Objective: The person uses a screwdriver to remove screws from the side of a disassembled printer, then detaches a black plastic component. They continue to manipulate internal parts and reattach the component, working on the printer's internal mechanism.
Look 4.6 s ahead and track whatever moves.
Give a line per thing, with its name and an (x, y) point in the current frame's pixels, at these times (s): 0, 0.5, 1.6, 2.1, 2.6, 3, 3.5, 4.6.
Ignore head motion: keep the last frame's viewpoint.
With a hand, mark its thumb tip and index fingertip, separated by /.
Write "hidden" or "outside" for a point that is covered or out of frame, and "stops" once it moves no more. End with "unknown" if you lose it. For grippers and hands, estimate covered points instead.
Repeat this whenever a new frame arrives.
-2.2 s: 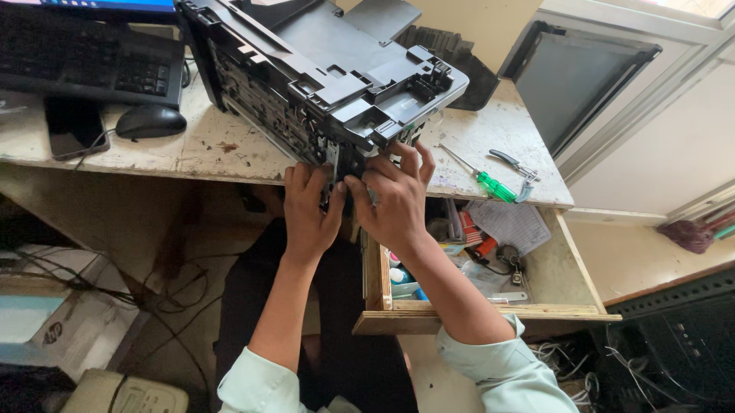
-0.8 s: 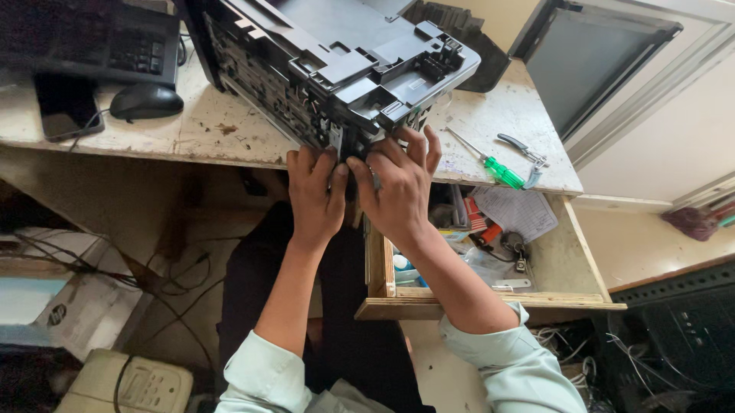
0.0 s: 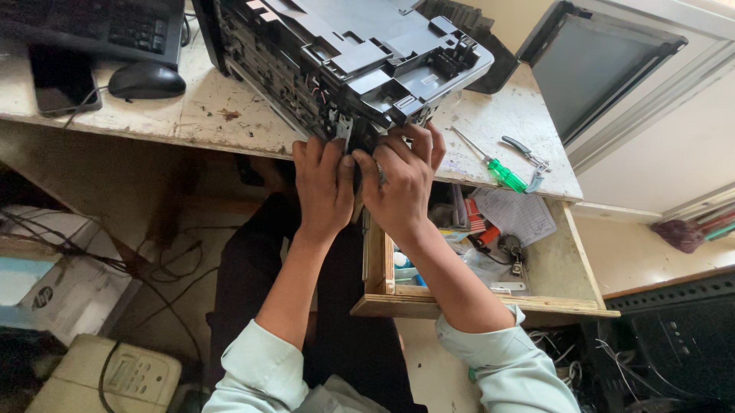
narrow black plastic printer cover piece: (362, 140) (365, 137) (358, 151) (359, 151) (358, 153) (362, 155) (361, 151) (362, 139)
left hand: (347, 157)/(346, 143) (351, 143)/(348, 129) (326, 151)/(345, 141) (326, 154)/(347, 141) (323, 158)/(346, 143) (325, 161)/(345, 143) (329, 161)/(346, 145) (347, 149)/(348, 145)

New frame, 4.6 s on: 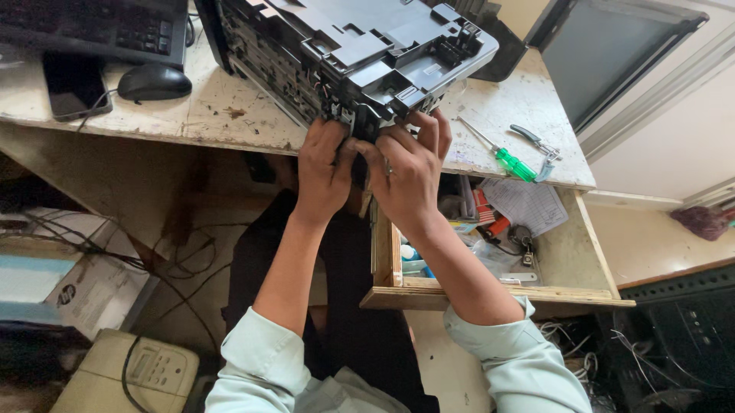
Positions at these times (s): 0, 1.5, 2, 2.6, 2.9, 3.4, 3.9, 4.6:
narrow black plastic printer cover piece: (365, 130) (368, 142) (368, 143) (371, 147) (368, 143) (370, 142) (392, 161) (415, 156)
left hand: (351, 140)/(352, 136) (337, 148)/(349, 143) stops
right hand: (367, 145)/(375, 151) (371, 144)/(383, 151) (371, 142)/(383, 148) (379, 143)/(391, 153) (371, 144)/(385, 152) (374, 145)/(387, 153) (406, 139)/(397, 148) (433, 133)/(401, 141)

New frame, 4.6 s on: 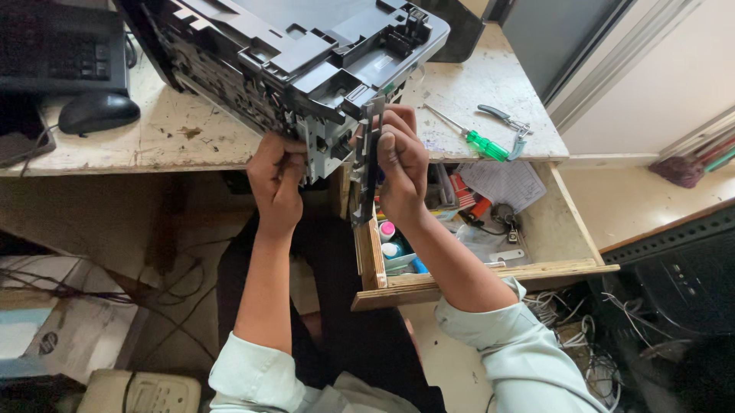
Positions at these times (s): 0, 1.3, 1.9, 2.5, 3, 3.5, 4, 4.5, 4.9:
narrow black plastic printer cover piece: (367, 161) (365, 158) (357, 155) (369, 116) (356, 163) (347, 176) (286, 178) (285, 167) (317, 185)
left hand: (294, 157)/(301, 158) (353, 347)/(408, 272) (340, 187)/(361, 159) (312, 172)/(312, 156) (328, 187)/(322, 163) (335, 193)/(349, 190) (282, 179)/(279, 163) (257, 166)/(267, 165) (290, 172)/(301, 192)
right hand: (380, 135)/(353, 145) (371, 136)/(365, 144) (362, 128)/(355, 142) (373, 139)/(367, 146) (361, 139)/(363, 147) (356, 151)/(355, 155) (343, 169)/(346, 150) (330, 163)/(337, 156) (328, 171)/(320, 165)

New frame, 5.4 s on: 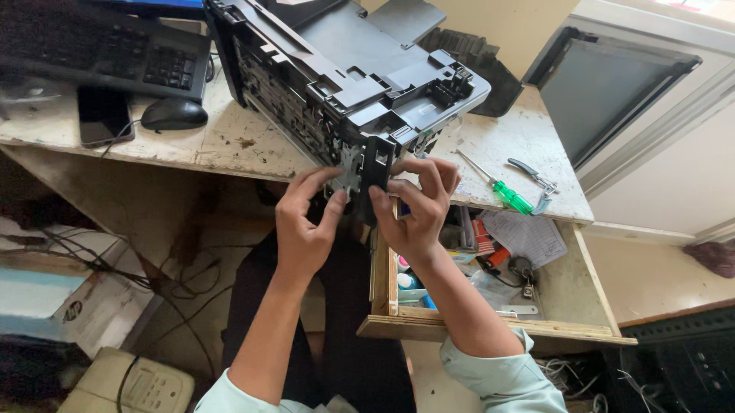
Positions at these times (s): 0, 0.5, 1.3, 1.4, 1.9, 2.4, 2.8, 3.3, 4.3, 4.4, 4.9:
narrow black plastic printer cover piece: (374, 179) (387, 176) (388, 178) (388, 179) (381, 179) (367, 174) (364, 176) (360, 178) (371, 173) stops
left hand: (341, 192)/(338, 172) (359, 197)/(351, 171) (371, 209)/(355, 169) (377, 205)/(355, 171) (348, 182)/(355, 177) (357, 189)/(360, 176) (356, 189)/(347, 180) (353, 200)/(355, 184) (355, 188)/(348, 177) (355, 187)/(348, 167) (358, 185)/(353, 171)
right hand: (374, 189)/(387, 189) (392, 179)/(390, 175) (397, 180)/(396, 178) (397, 180)/(398, 178) (375, 197)/(391, 198) (364, 193)/(380, 192) (365, 193)/(381, 183) (358, 195)/(381, 169) (365, 181)/(379, 173) (364, 180)/(383, 175) (369, 180)/(386, 176)

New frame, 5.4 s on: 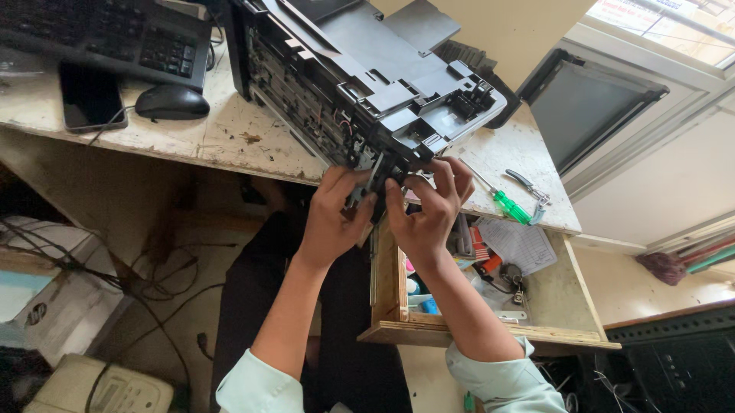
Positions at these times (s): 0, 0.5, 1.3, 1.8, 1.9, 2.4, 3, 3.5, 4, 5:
narrow black plastic printer cover piece: (387, 181) (384, 185) (386, 180) (388, 177) (387, 177) (386, 178) (384, 178) (383, 185) (382, 184) (384, 196)
left hand: (369, 196)/(371, 173) (360, 207)/(371, 177) (372, 192)/(372, 177) (372, 191)/(373, 179) (371, 190)/(372, 177) (372, 190)/(372, 179) (368, 199)/(370, 176) (368, 225)/(366, 178) (380, 222)/(366, 179) (377, 221)/(366, 180)
right hand: (391, 183)/(403, 183) (390, 187)/(400, 186) (388, 185)/(400, 192) (391, 181)/(403, 185) (389, 180)/(401, 183) (388, 179)/(399, 180) (385, 178)/(398, 183) (387, 180)/(397, 184) (386, 180)/(398, 184) (389, 195)/(404, 200)

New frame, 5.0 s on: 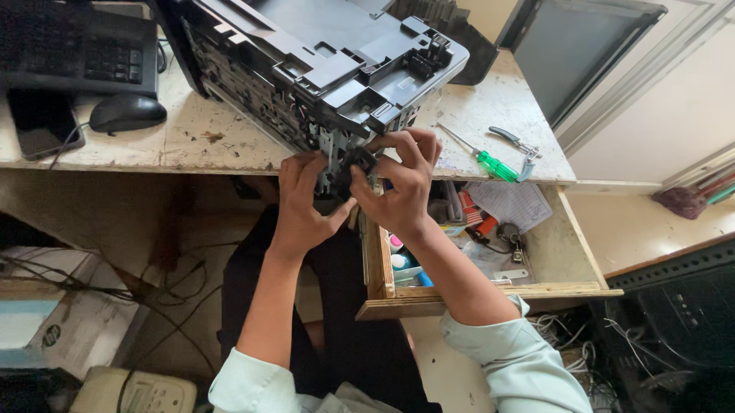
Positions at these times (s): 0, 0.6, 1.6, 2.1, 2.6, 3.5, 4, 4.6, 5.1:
narrow black plastic printer cover piece: (353, 172) (347, 162) (346, 162) (343, 161) (341, 160) (345, 159) (346, 157) (348, 162) (357, 175)
left hand: (353, 199)/(331, 158) (352, 199)/(331, 158) (351, 201)/(331, 159) (360, 189)/(331, 159) (357, 192)/(331, 158) (357, 191)/(333, 157) (356, 184)/(336, 149) (360, 186)/(335, 153) (353, 199)/(335, 156)
right hand: (357, 171)/(373, 174) (349, 162)/(366, 165) (344, 156)/(364, 168) (341, 159)/(360, 169) (341, 161)/(359, 163) (343, 161)/(362, 170) (344, 157)/(360, 165) (348, 161)/(361, 157) (363, 157)/(374, 156)

